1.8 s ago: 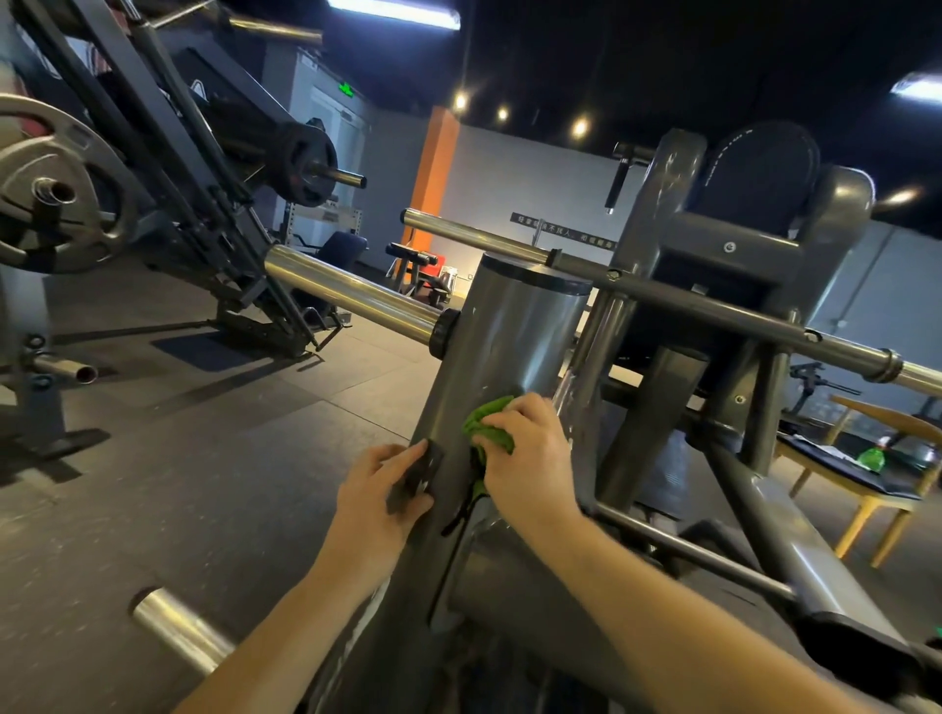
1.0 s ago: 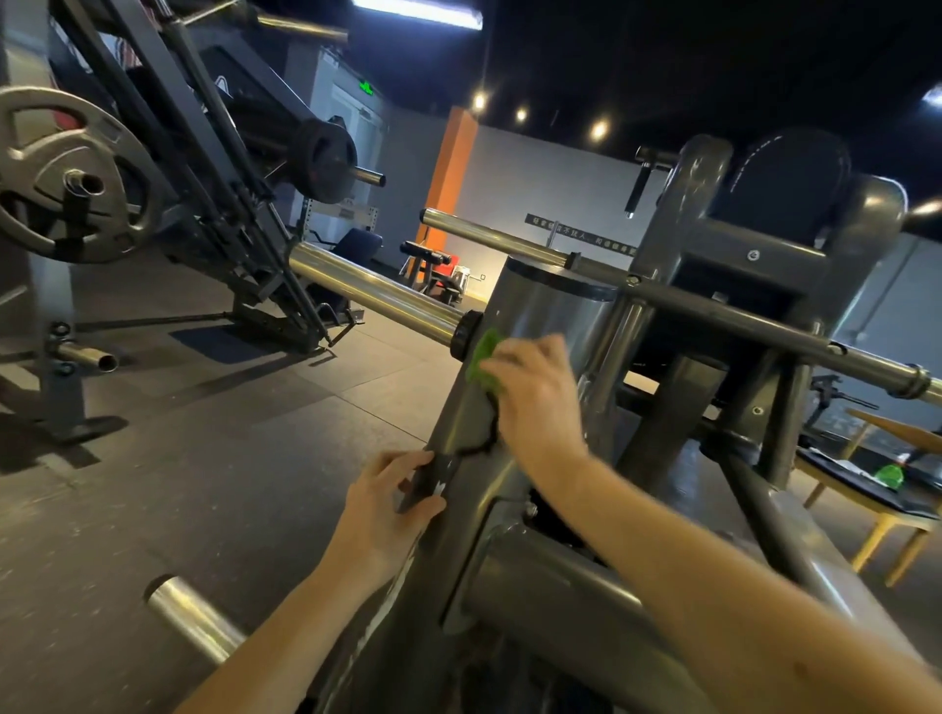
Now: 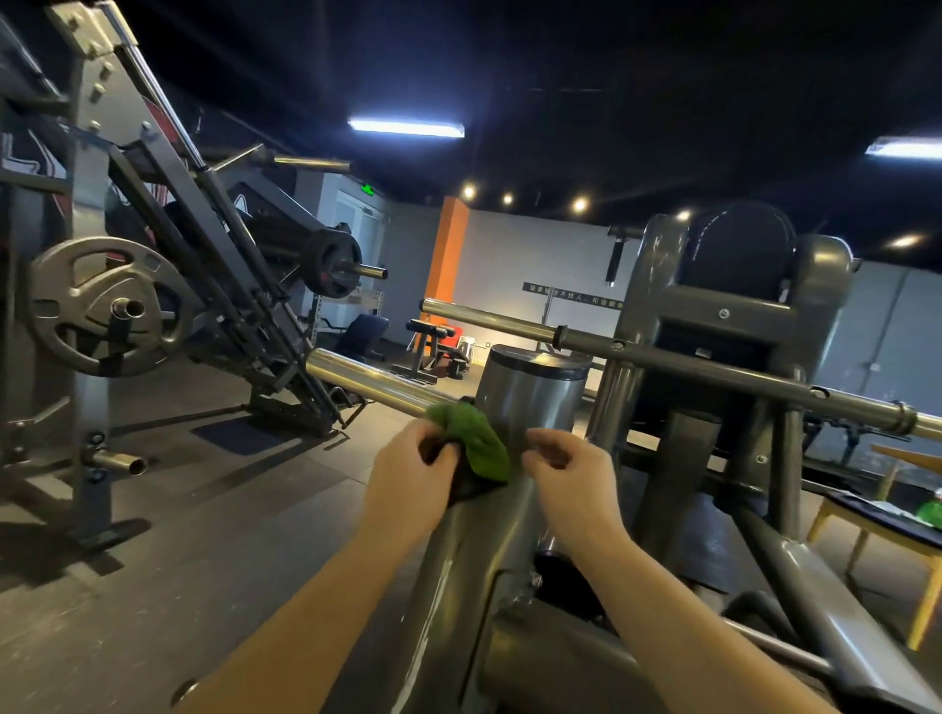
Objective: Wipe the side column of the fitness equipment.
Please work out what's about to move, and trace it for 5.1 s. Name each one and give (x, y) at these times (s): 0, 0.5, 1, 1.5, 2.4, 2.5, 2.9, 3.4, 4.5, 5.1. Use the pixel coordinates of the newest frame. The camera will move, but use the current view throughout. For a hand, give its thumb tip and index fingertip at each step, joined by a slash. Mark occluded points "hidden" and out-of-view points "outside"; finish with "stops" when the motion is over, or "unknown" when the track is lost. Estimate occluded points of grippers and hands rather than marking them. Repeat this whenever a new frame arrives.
green cleaning cloth: (471, 442) (495, 381) (474, 434) (481, 396) (441, 574) (429, 604) (512, 614) (515, 537) (442, 637) (441, 659)
left hand: (453, 442)/(451, 430) (497, 381)/(494, 376) (478, 442)/(480, 438) (481, 393)/(485, 396) (444, 575)/(439, 572) (432, 601)/(430, 597) (509, 589)/(524, 593) (450, 519)/(443, 488) (455, 520)/(459, 504) (427, 564)/(434, 522)
right hand: (530, 451)/(528, 422) (534, 443)/(557, 401) (524, 455)/(546, 412) (524, 460)/(547, 413) (514, 545)/(535, 486) (518, 551)/(537, 489) (532, 597)/(517, 583) (529, 524)/(536, 514) (440, 643)/(462, 613) (443, 671)/(469, 629)

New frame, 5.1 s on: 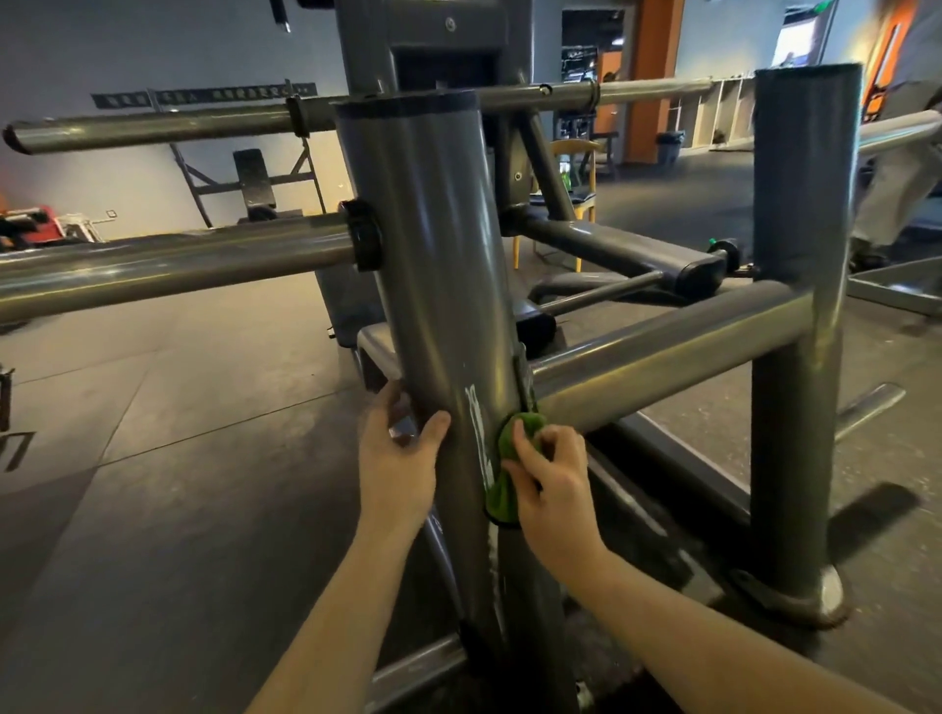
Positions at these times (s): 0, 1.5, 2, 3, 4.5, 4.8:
green cleaning cloth: (509, 465) (532, 550) (553, 646) (556, 623) (532, 617) (519, 601)
left hand: (441, 413)/(404, 376) (466, 569)/(451, 537) (475, 595)/(461, 569) (482, 622)/(460, 598) (454, 604)/(445, 590) (494, 591)/(492, 571)
right hand: (515, 470)/(515, 425) (534, 543)/(542, 536) (551, 638)/(569, 637) (567, 620)/(566, 602) (540, 623)/(540, 593) (544, 608)/(517, 581)

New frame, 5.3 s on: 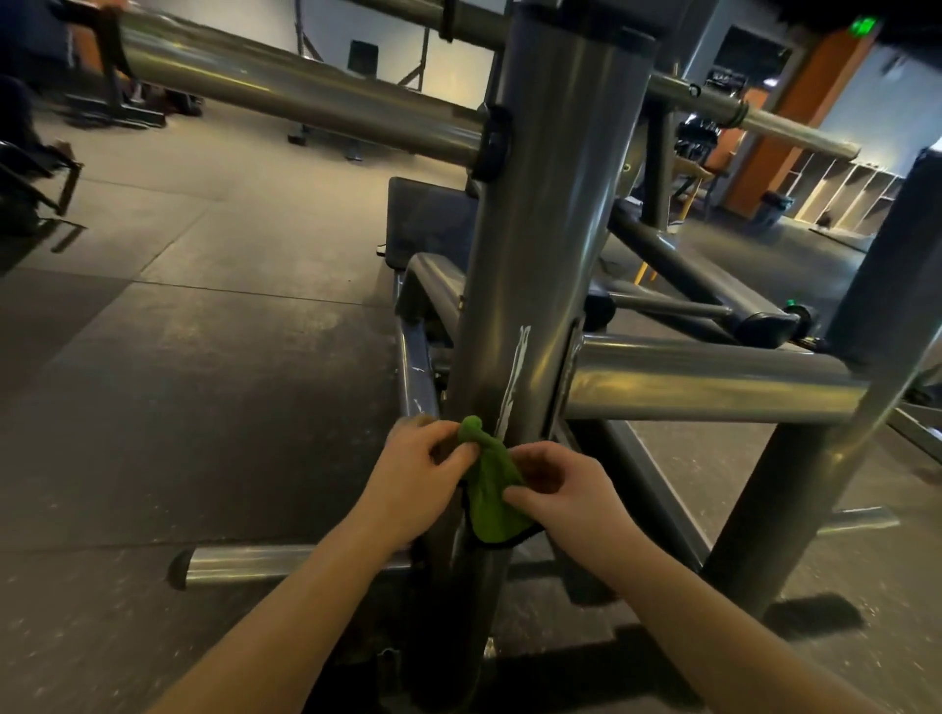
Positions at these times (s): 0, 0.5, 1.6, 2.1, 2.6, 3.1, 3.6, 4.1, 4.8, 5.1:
green cleaning cloth: (492, 486) (490, 312) (500, 302) (484, 305) (512, 332) (516, 340) (538, 272) (523, 337) (536, 288) (510, 368)
left hand: (472, 445)/(479, 441) (478, 282)/(481, 261) (510, 321)/(506, 309) (487, 310)/(488, 306) (514, 356)/(516, 346) (520, 360)/(515, 353) (547, 296)/(533, 290) (529, 359)/(522, 354) (536, 314)/(526, 304) (509, 392)/(503, 380)
right hand: (504, 489)/(501, 458) (588, 281)/(598, 248) (573, 276)/(608, 232) (578, 274)/(613, 226) (583, 336)/(589, 280) (579, 355)/(580, 301) (580, 355)/(577, 303) (569, 391)/(578, 336) (559, 398)/(576, 342) (557, 400)/(577, 343)

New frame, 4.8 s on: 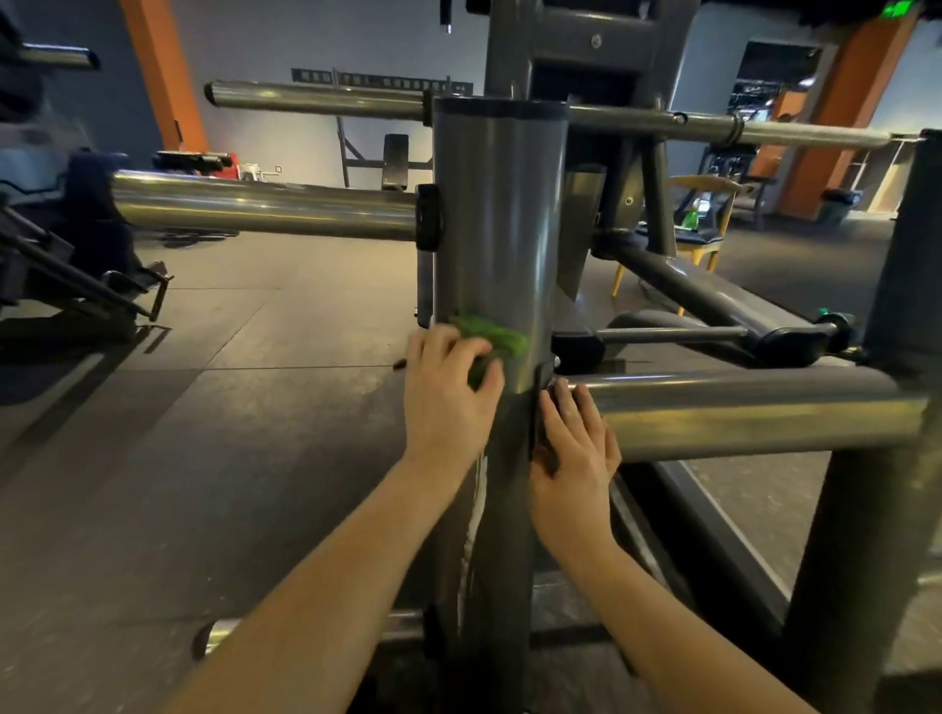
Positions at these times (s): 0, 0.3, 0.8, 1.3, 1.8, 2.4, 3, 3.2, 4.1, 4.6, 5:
green cleaning cloth: (489, 342) (480, 422) (485, 389) (488, 377) (494, 347) (480, 365) (441, 440) (436, 474) (473, 531) (491, 454) (475, 499)
left hand: (492, 367)/(481, 358) (481, 446)/(474, 435) (484, 412)/(478, 404) (486, 402)/(477, 402) (498, 365)/(485, 368) (488, 381)/(473, 384) (444, 447)/(440, 451) (441, 493)/(439, 500) (472, 526)/(470, 514) (490, 455)/(478, 451) (476, 491)/(470, 487)
right hand: (535, 448)/(543, 389) (534, 450)/(544, 390) (534, 452)/(543, 391) (533, 454)/(544, 394) (533, 456)/(544, 393) (529, 457)/(544, 393) (514, 506)/(563, 459) (510, 511)/(554, 469) (524, 514)/(547, 473) stops

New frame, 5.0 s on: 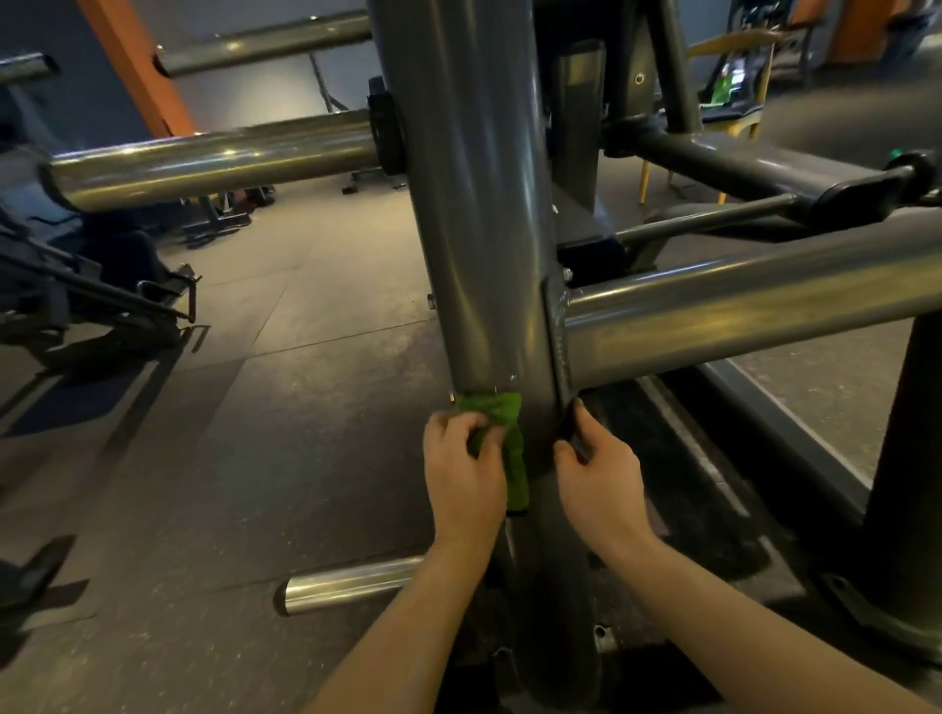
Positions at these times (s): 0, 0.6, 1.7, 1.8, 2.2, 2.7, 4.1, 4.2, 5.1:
green cleaning cloth: (500, 434) (509, 448) (503, 382) (506, 449) (505, 342) (504, 405) (484, 491) (475, 446) (492, 548)
left hand: (500, 426)/(493, 422) (511, 444)/(501, 438) (505, 382)/(485, 392) (505, 439)/(487, 449) (508, 332)/(486, 343) (507, 396)/(486, 406) (478, 477)/(468, 480) (471, 439)/(457, 422) (487, 529)/(488, 522)
right hand: (562, 440)/(579, 393) (567, 443)/(580, 395) (572, 445)/(581, 393) (571, 448)/(580, 394) (572, 443)/(584, 393) (562, 448)/(581, 394) (565, 480)/(570, 420) (555, 475)/(570, 413) (539, 468)/(578, 412)

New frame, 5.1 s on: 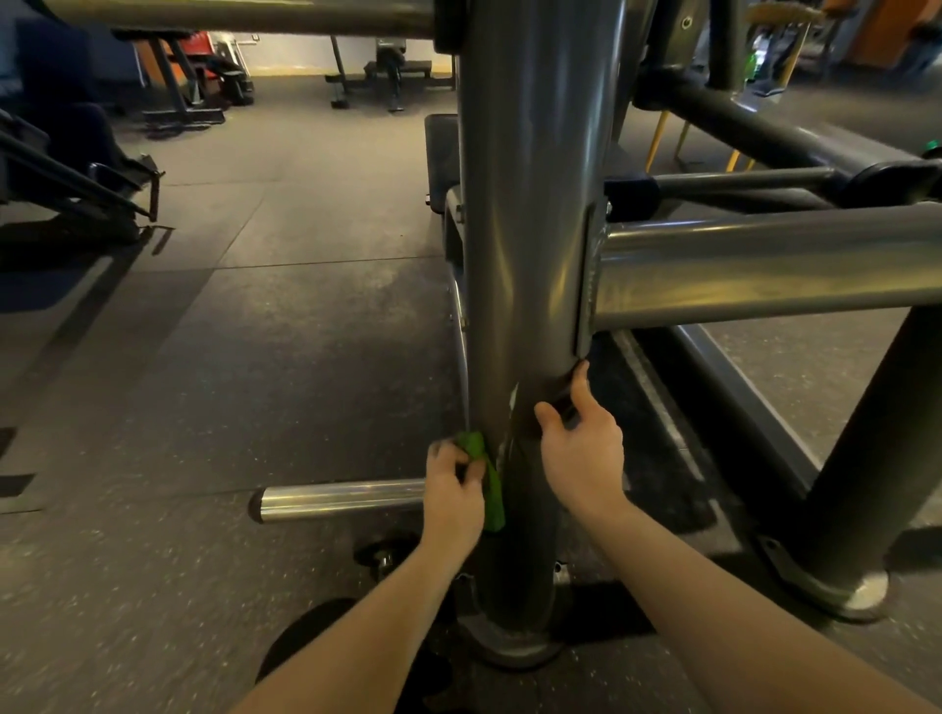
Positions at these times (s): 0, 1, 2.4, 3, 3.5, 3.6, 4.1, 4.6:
green cleaning cloth: (483, 477) (508, 382) (503, 418) (514, 452) (517, 463) (517, 464) (495, 574) (503, 541)
left hand: (479, 459)/(482, 452) (475, 388)/(469, 371) (480, 402)/(469, 377) (484, 438)/(467, 408) (487, 461)/(471, 433) (488, 463)/(471, 434) (464, 488)/(462, 483) (498, 521)/(495, 507)
right hand: (545, 403)/(591, 353) (512, 380)/(513, 366) (510, 365)/(512, 369) (524, 428)/(523, 419) (529, 428)/(535, 431) (529, 430)/(533, 432) (508, 542)/(507, 538) (523, 522)/(499, 506)

